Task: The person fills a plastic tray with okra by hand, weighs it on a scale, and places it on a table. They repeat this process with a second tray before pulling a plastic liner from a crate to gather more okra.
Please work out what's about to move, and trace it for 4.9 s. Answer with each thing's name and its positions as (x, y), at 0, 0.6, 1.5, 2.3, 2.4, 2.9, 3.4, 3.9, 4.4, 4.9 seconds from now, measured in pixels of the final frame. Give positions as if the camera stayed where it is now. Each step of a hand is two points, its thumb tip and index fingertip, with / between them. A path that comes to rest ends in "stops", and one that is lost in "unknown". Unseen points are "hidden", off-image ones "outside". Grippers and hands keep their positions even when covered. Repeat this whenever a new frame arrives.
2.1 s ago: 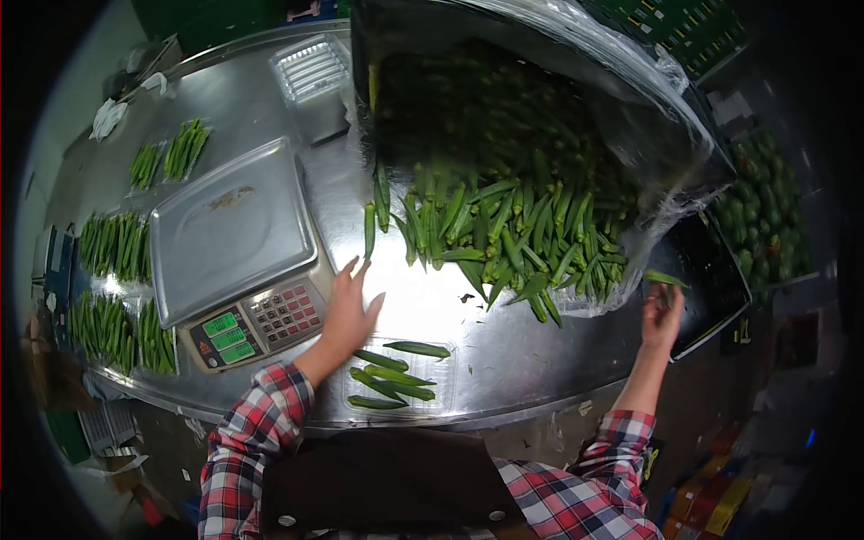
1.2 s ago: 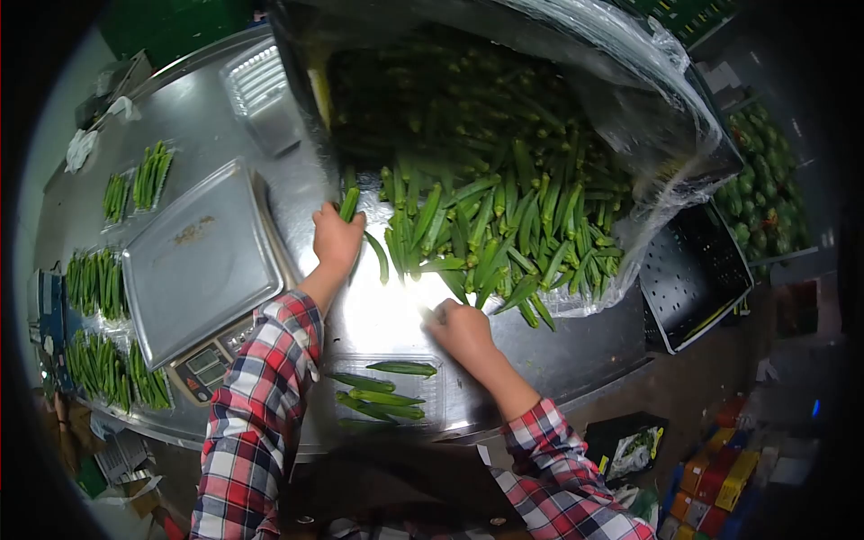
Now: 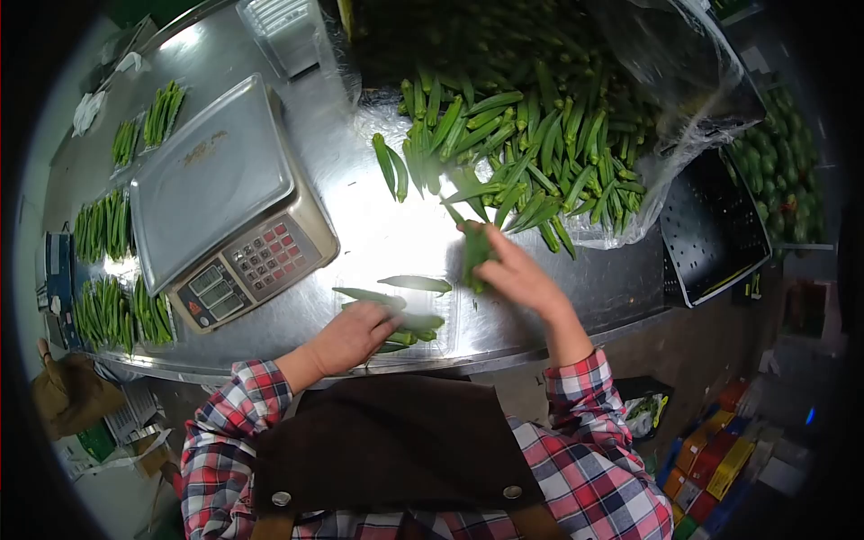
clear plastic tray: (402, 313) (399, 309) (410, 293) (202, 190) (200, 192) (196, 194) (196, 194) (196, 194) (169, 282) (151, 356)
handful of okra pods: (474, 254) (420, 313) hidden hidden hidden hidden hidden hidden hidden hidden
left hand: (383, 343)/(401, 314) (373, 354)/(349, 286) (354, 311)/(351, 278) (148, 212)/(142, 200) (147, 209)/(141, 194) (132, 280)/(128, 264) (126, 311)/(125, 298) (160, 246)/(153, 228) (164, 335)/(154, 295) (166, 400)/(152, 361)
right hand: (482, 269)/(467, 229) (458, 303)/(463, 274) (483, 299)/(488, 295) (233, 166)/(226, 144) (231, 169)/(217, 152) (179, 171)/(172, 159) (286, 176)/(282, 163) (257, 174)/(271, 164) (214, 247)/(217, 239) (136, 313)/(135, 301)

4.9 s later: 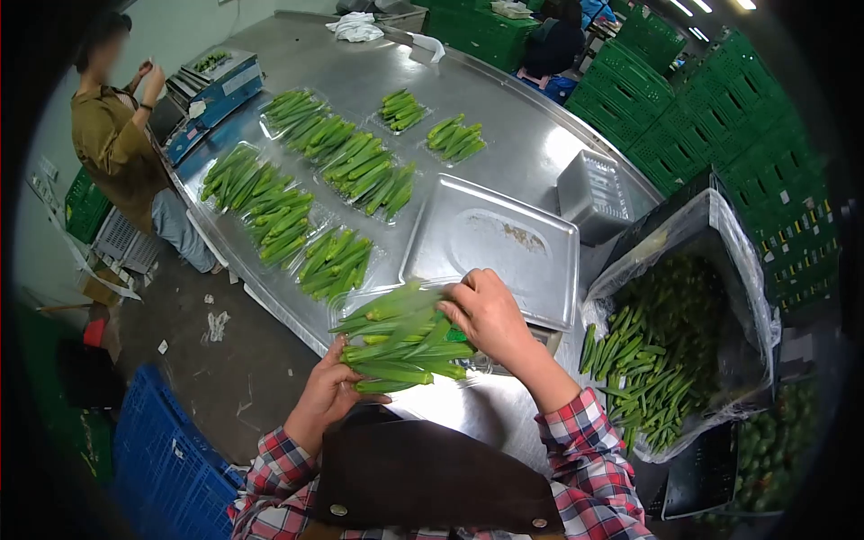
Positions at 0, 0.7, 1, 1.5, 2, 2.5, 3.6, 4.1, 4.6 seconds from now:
clear plastic tray: (405, 339) (302, 255) (219, 169) (202, 153) (207, 152) (207, 152) hidden hidden hidden
clear plastic tray: hidden hidden hidden hidden hidden (605, 178) (575, 419) (575, 436) (588, 446)
left hand: (358, 376)/(362, 329) (263, 286)/(274, 256) (196, 206)/(196, 186) (191, 173)/(185, 169) (185, 174)/(185, 175) (247, 205)/(254, 199) (524, 427)/(554, 411) (512, 464)/(522, 453) (589, 453)/(592, 449)
right hand: (447, 304)/(454, 295) (378, 216)/(373, 198) (443, 225)/(442, 225) (504, 240)/(506, 242) (519, 230)/(522, 232) (592, 224)/(602, 209) (587, 446)/(597, 436) (602, 467)/(610, 458) (664, 377)/(691, 380)

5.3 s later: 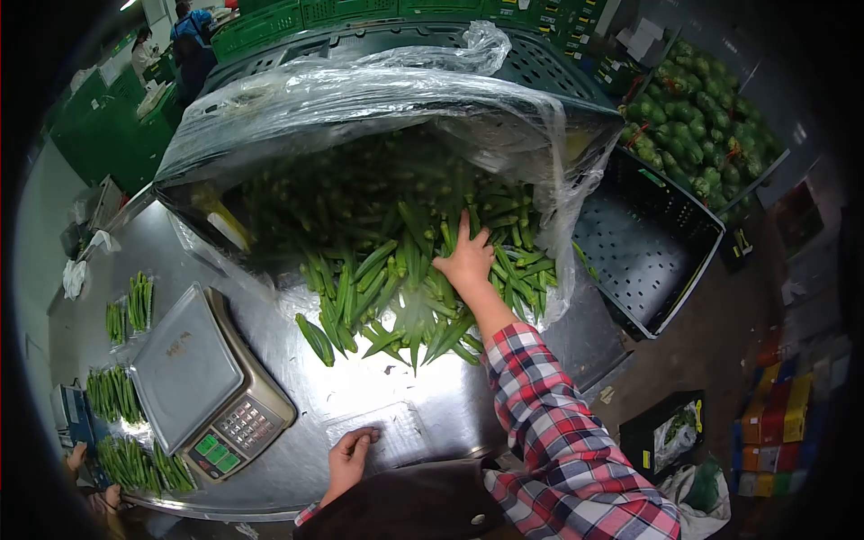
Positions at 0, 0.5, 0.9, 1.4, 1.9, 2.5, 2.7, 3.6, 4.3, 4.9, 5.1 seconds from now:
clear plastic tray: (377, 437) (374, 441) (356, 453) (365, 447) (375, 443) (375, 443) (375, 443) (377, 441) (235, 372) (209, 370) (209, 370)
large handful of okra pods: (466, 227) (489, 246) (431, 339) (357, 450) (373, 445) (373, 445) (373, 445) hidden hidden hidden hidden
left hand: (366, 437)/(372, 432) (314, 438)/(320, 432) (278, 450)/(279, 440) (328, 467)/(310, 442) (384, 480)/(353, 440) (381, 475)/(369, 442) (362, 469)/(339, 435) (327, 468)/(315, 446) (190, 457)/(179, 442) (327, 478)/(328, 467) (331, 478)/(332, 466)
right hand: (442, 263)/(468, 209) (478, 259)/(486, 212) (442, 355)/(410, 310) (381, 453)/(346, 423) (418, 442)/(414, 423) (474, 312)/(489, 307) (470, 321)/(481, 308) (423, 427)/(428, 414) (271, 375)/(274, 364) (331, 377)/(333, 373) (350, 403)/(350, 401)

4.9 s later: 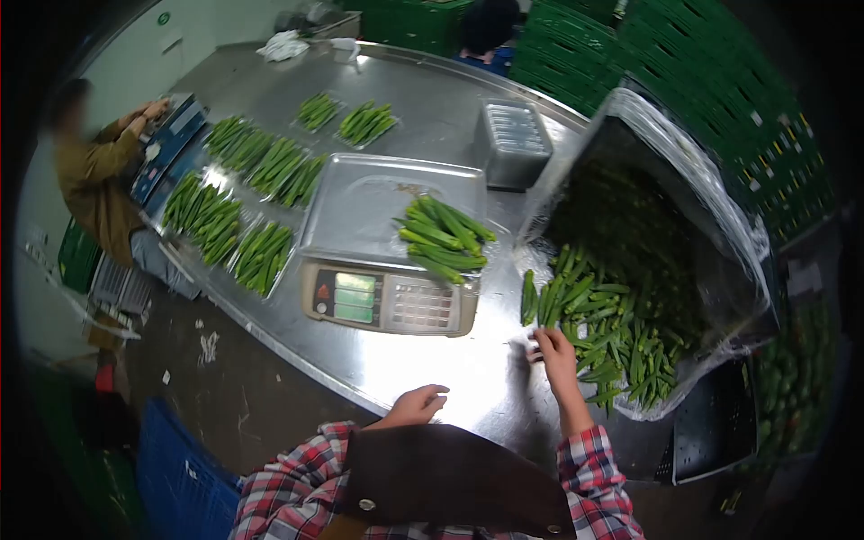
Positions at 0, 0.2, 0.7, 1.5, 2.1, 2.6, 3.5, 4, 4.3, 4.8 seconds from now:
clear plastic tray: (447, 239) (447, 239) (447, 239) (410, 248) (167, 189) (168, 189) (169, 172) (169, 172) hidden hidden
clear plastic tray: hidden hidden hidden hidden hidden hidden (512, 119) (521, 125) (482, 195) (485, 398)
left hand: (443, 401)/(445, 393) (446, 403)/(449, 394) (448, 406)/(454, 396) (300, 281)/(329, 278) (141, 211)/(148, 204) (155, 202)/(158, 207) (234, 275)/(245, 281) (300, 332)/(312, 340) (320, 308)/(340, 309) (442, 372)/(452, 357)
right hand: (540, 335)/(535, 333) (537, 363)/(532, 362) (509, 315)/(504, 312) (469, 286)/(467, 275) (252, 207)/(259, 201) (286, 176)/(294, 180) (521, 164)/(521, 143) (515, 149)/(511, 147) (504, 269)/(499, 253) (527, 446)/(536, 433)

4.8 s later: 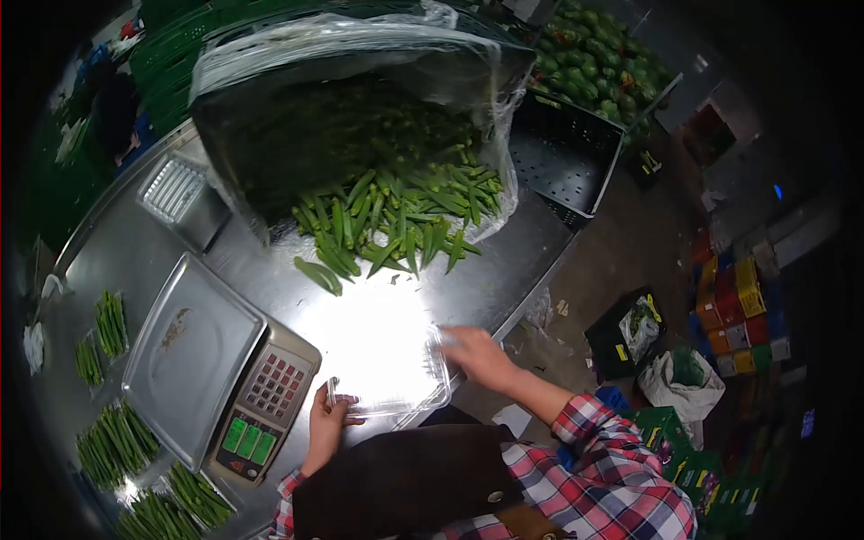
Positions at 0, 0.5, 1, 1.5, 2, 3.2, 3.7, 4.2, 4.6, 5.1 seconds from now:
clear plastic tray: (389, 370) (399, 363) (420, 347) stops
small bunch of okra pods: hidden (466, 226) (451, 213) (438, 337) (440, 344) (424, 348) hidden hidden hidden hidden
small bunch of okra pods: hidden hidden hidden hidden (428, 250) (389, 280) (418, 326) hidden hidden hidden
small bunch of okra pods: hidden hidden hidden hidden hidden hidden hidden (345, 239) (392, 336) (410, 335)
left hand: (344, 401)/(335, 382) (378, 388)/(367, 384) (393, 374)/(380, 366) (447, 359)/(435, 331) (436, 366)/(429, 344) (397, 348)/(374, 330) (431, 361)/(411, 336) (411, 367)/(392, 349) (376, 370)/(358, 357) (412, 361)/(402, 340)
right hand: (455, 358)/(444, 346) (465, 236)/(473, 233) (455, 225)/(454, 209) (446, 253)/(432, 239) (447, 242)/(429, 230) (400, 280)/(397, 270) (358, 228)/(327, 220) (354, 228)/(335, 228) (402, 331)/(388, 321) (459, 236)/(469, 232)

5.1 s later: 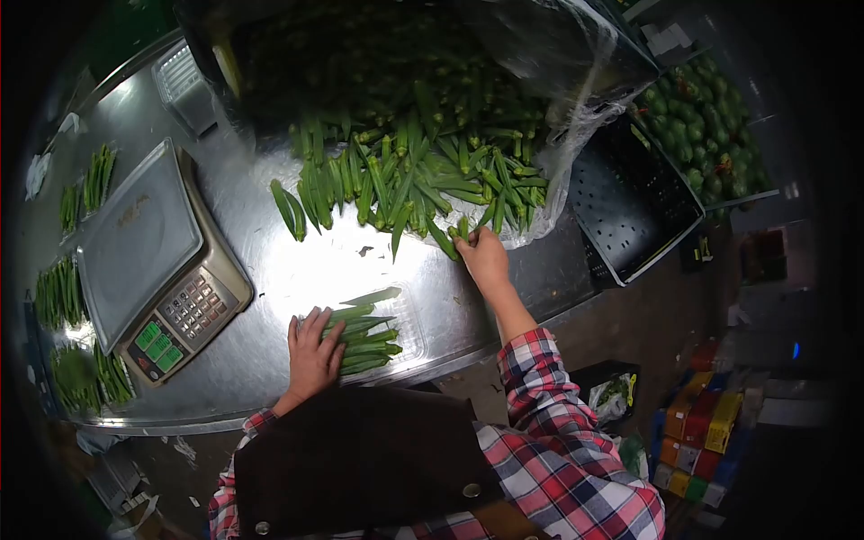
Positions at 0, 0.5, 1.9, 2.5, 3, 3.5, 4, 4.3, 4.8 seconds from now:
clear plastic tray: (367, 333) (367, 333) (367, 333) (350, 330) (181, 256) (157, 245) (157, 245) (157, 245) (178, 259)
small bunch of okra pods: (463, 232) (406, 171) (429, 318) hidden hidden hidden hidden hidden hidden
left hand: (341, 349)/(339, 323) (339, 353)/(333, 323) (311, 354)/(297, 332) (305, 355)/(284, 328) (157, 369)/(148, 346) (222, 389)/(227, 372) (217, 392)/(222, 377) (107, 315)/(103, 300) (112, 274)/(115, 258)
right hand: (465, 235)/(479, 236) (399, 182)/(419, 176) (425, 332)/(431, 319) (407, 322)/(410, 314) (228, 244)/(232, 239) (257, 236)/(265, 241) (267, 251)/(269, 257) (202, 258)/(212, 258) (226, 265)/(224, 259)

